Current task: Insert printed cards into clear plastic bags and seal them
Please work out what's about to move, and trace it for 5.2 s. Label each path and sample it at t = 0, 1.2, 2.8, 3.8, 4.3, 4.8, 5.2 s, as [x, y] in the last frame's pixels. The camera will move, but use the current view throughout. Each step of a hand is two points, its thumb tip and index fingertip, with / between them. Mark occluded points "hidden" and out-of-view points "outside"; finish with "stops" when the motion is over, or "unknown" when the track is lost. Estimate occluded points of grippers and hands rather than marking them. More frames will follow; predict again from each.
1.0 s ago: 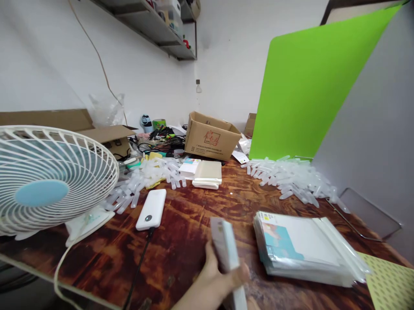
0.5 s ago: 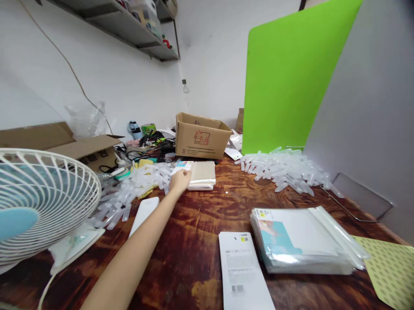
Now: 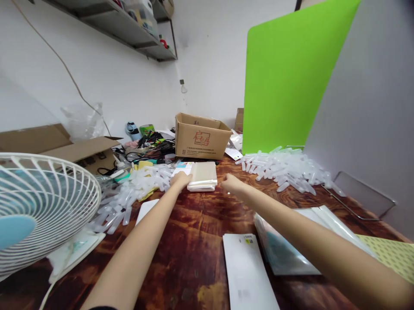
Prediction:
left hand: [190, 173]/[185, 172] [185, 180]/[181, 180] [187, 181]/[186, 181] [187, 182]/[187, 182] [188, 182]/[188, 183] [194, 186]/[194, 186] [189, 185]/[189, 184]

